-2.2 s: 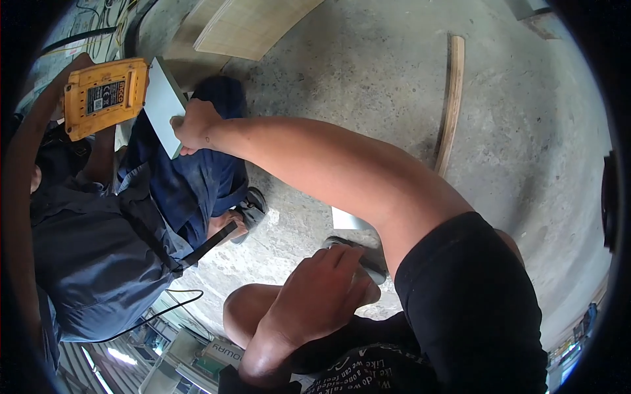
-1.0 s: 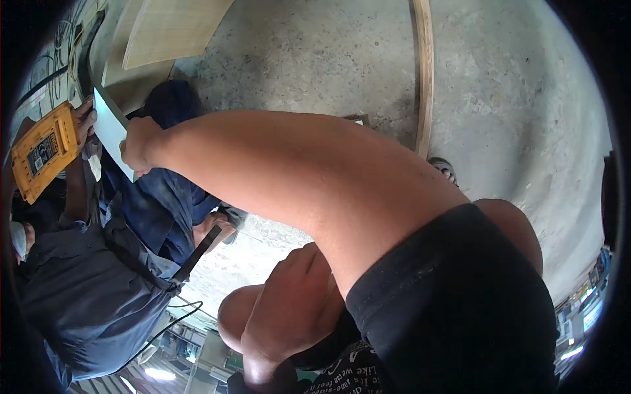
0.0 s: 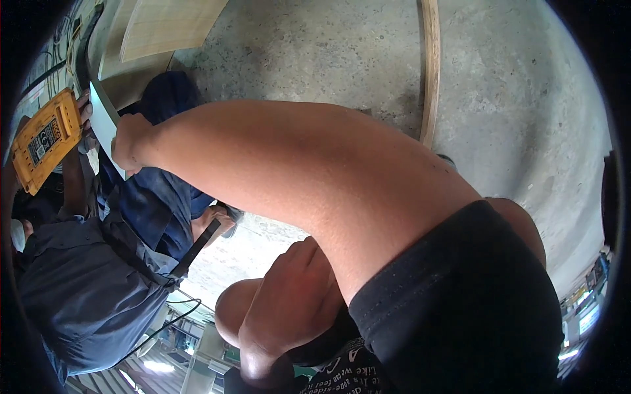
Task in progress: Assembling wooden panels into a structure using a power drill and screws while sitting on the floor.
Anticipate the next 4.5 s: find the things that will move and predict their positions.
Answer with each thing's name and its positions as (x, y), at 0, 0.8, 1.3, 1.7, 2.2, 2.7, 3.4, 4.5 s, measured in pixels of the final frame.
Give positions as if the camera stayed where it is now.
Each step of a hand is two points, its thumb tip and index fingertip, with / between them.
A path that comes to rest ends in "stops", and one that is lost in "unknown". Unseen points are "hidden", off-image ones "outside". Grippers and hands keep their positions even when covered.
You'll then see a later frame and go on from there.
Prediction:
left hand: (338, 285)/(334, 259) (339, 288)/(334, 263) (337, 285)/(332, 261) (339, 287)/(337, 260) (339, 285)/(335, 261) (340, 279)/(335, 253) (345, 274)/(340, 241) (358, 270)/(345, 236)
right hand: (118, 149)/(127, 154) (120, 146)/(130, 151) (122, 147)/(131, 151) (123, 148)/(130, 151) (124, 143)/(133, 146) (126, 143)/(135, 149) (126, 143)/(137, 150) (127, 137)/(144, 130)

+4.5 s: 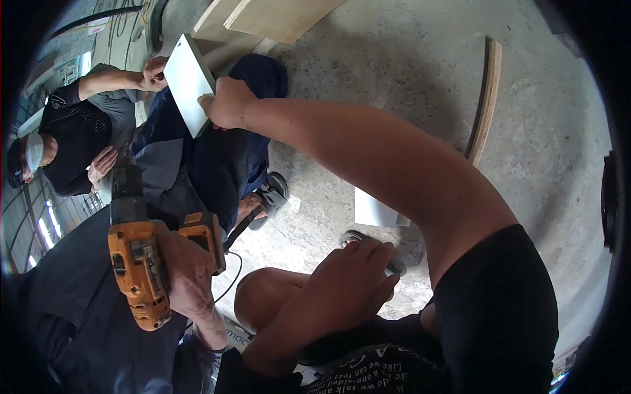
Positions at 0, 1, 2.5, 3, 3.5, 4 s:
left hand: (392, 282)/(388, 251) (386, 257)/(380, 236) (387, 266)/(377, 249) (388, 264)/(379, 247) (387, 267)/(380, 247) (386, 271)/(375, 259)
right hand: (199, 103)/(215, 103) (213, 106)/(230, 107) (206, 112)/(221, 119) (206, 113)/(222, 109) (208, 110)/(223, 110) (204, 109)/(218, 111)

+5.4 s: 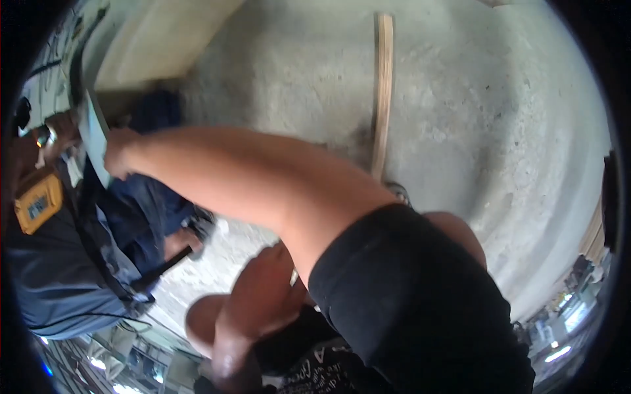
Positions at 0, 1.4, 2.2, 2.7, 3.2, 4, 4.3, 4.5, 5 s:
small white board with green edge: (96, 136) (103, 135) (101, 138) (102, 138) (102, 139) (105, 137) (105, 136) (108, 133) (110, 133)
left hand: (310, 280)/(306, 256) (319, 277)/(303, 267) (319, 277)/(307, 264) (317, 276)/(306, 264) (315, 278)/(305, 267) (316, 280)/(306, 267) (314, 281)/(304, 268) (312, 282)/(300, 269) (307, 277)/(294, 264)
right hand: (119, 163)/(121, 165) (115, 159)/(126, 165) (112, 158)/(122, 167) (114, 160)/(125, 167) (113, 160)/(124, 167) (115, 160)/(127, 168) (116, 159)/(127, 166) (118, 157)/(128, 163) (122, 155)/(133, 160)

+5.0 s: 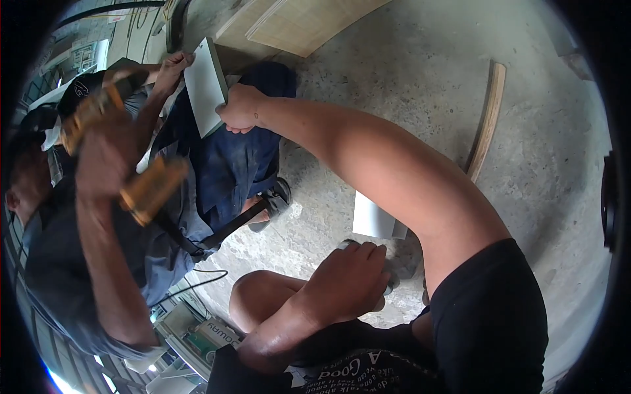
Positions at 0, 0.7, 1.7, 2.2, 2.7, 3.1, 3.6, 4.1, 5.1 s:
small white board with green edge: (205, 87) (204, 92) (192, 77) (216, 85) stops
left hand: (385, 277)/(376, 262) (392, 281)/(384, 257) (387, 283)/(379, 254) (390, 281)/(380, 259) (394, 270)/(392, 260) (312, 115)/(327, 98) (306, 86)/(309, 79) (303, 89)/(307, 90) (301, 90)/(303, 89)
right hand: (217, 112)/(226, 119) (215, 113)/(231, 121) (219, 117)/(227, 110) (245, 176)/(255, 168) (338, 216)/(361, 209) (311, 224)/(332, 213) (295, 241)/(315, 226) (298, 247)/(314, 231) (296, 249)/(314, 234)

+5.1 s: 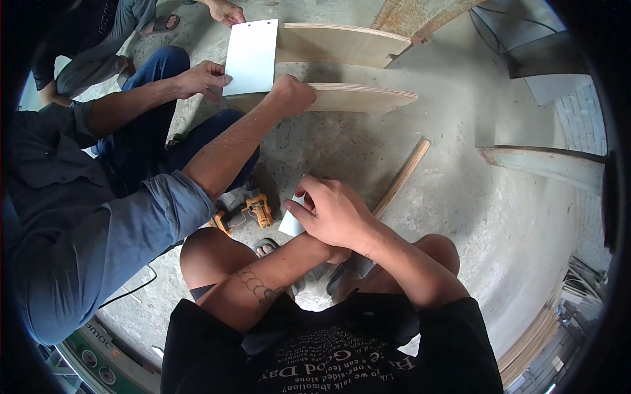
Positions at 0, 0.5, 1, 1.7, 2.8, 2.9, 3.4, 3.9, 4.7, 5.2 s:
notched plywood panel: (327, 98) (327, 98) (327, 98) (318, 103) (325, 102) (325, 101) (326, 102) (327, 102) (368, 115) (368, 115)
left hand: (298, 102)/(299, 102) (326, 196)/(328, 193) (350, 251)/(350, 239) (343, 255)/(339, 245) (343, 259)/(342, 249) (344, 259)/(343, 250) (344, 261)/(341, 251) (346, 262)/(343, 251) (335, 205)/(329, 192) (334, 247)/(330, 241)
right hand: (292, 204)/(307, 197) (300, 196)/(312, 192) (339, 103)/(342, 77) (323, 97)/(329, 90) (317, 94)/(323, 89) (317, 94)/(324, 88) (316, 97)/(324, 90) (318, 99)/(325, 89) (303, 216)/(314, 202) (284, 218)/(295, 212)

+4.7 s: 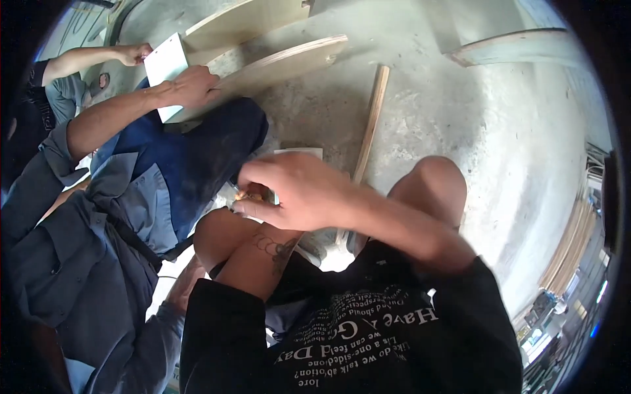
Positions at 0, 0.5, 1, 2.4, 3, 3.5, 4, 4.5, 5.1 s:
small white board with green edge: (168, 75) (168, 75) (168, 75) (185, 75) (183, 75) (179, 77) (178, 77) (191, 75) (191, 75)
notched plywood panel: (261, 75) (261, 75) (261, 75) (274, 75) stops
left hand: (322, 165)/(312, 155) (340, 206)/(334, 202) (348, 196)/(349, 183) (177, 109)/(180, 110) (172, 109)/(179, 109) (172, 114)/(180, 107) (171, 114)/(177, 107) (331, 159)/(342, 155) (343, 186)/(334, 168)
right hand: (266, 190)/(275, 173) (252, 198)/(262, 189) (264, 121)/(272, 103) (265, 76)/(272, 63) (263, 77)/(271, 64) (263, 75)/(269, 62) (260, 77)/(269, 62) (271, 71)/(278, 63) (267, 76)/(275, 66)

